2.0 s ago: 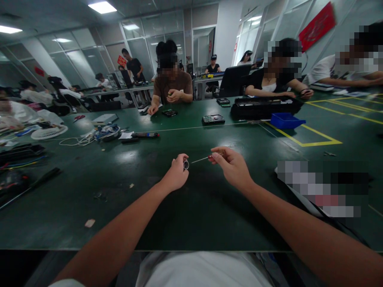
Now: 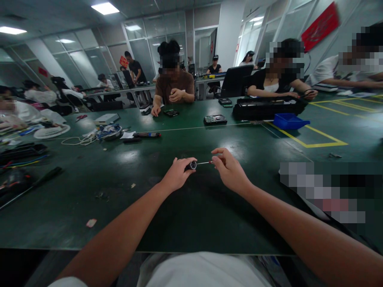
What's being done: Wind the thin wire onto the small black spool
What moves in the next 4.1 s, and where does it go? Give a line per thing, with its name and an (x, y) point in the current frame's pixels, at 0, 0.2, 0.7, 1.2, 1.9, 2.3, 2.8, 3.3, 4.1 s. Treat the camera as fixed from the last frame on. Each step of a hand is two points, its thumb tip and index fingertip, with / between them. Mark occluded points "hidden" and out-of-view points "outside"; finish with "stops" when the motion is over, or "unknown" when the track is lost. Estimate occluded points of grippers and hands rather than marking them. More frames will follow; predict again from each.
small black cylindrical spool with silver rim: (191, 166) (190, 165) (191, 166) (192, 164) (191, 163) (190, 163) (191, 164) (191, 164) (182, 156)
thin metal tool with red handle: (208, 163) (207, 162) (209, 163) (210, 158) (210, 158) (209, 159) (209, 159) (211, 158) (214, 156)
left hand: (194, 169)/(197, 161) (193, 169)/(195, 159) (195, 171)/(197, 161) (195, 168)/(197, 158) (195, 168)/(196, 158) (194, 168)/(196, 158) (195, 168)/(196, 158) (195, 169)/(195, 159) (187, 158)/(186, 151)
right hand: (213, 157)/(210, 154) (212, 157)/(210, 158) (215, 156)/(211, 158) (218, 150)/(215, 154) (217, 152)/(214, 154) (215, 155)/(212, 155) (215, 155)/(212, 156) (218, 154)/(216, 155) (220, 152)/(217, 153)

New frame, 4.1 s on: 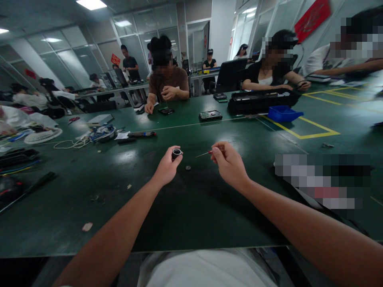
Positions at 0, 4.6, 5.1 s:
thin metal tool with red handle: (208, 153) (216, 166) (213, 166)
right hand: (214, 148)/(211, 150) (215, 146)/(218, 157) (212, 149)/(213, 157)

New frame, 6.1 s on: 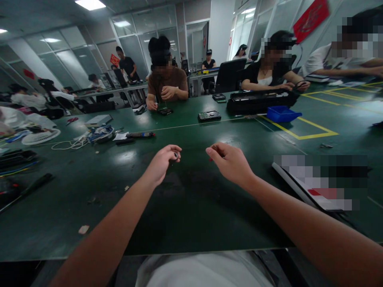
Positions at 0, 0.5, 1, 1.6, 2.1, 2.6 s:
small black cylindrical spool with silver rim: (174, 155) (184, 165) stops
thin metal tool with red handle: (214, 150) (201, 157) (200, 159) (201, 162) (199, 161) (199, 158)
left hand: (176, 159)/(179, 151) (186, 168)/(190, 161) stops
right hand: (207, 148)/(210, 158) (208, 152)/(203, 150) (204, 154)/(208, 162) (205, 157)/(200, 155) (204, 158)/(201, 153) (203, 157)/(203, 155)

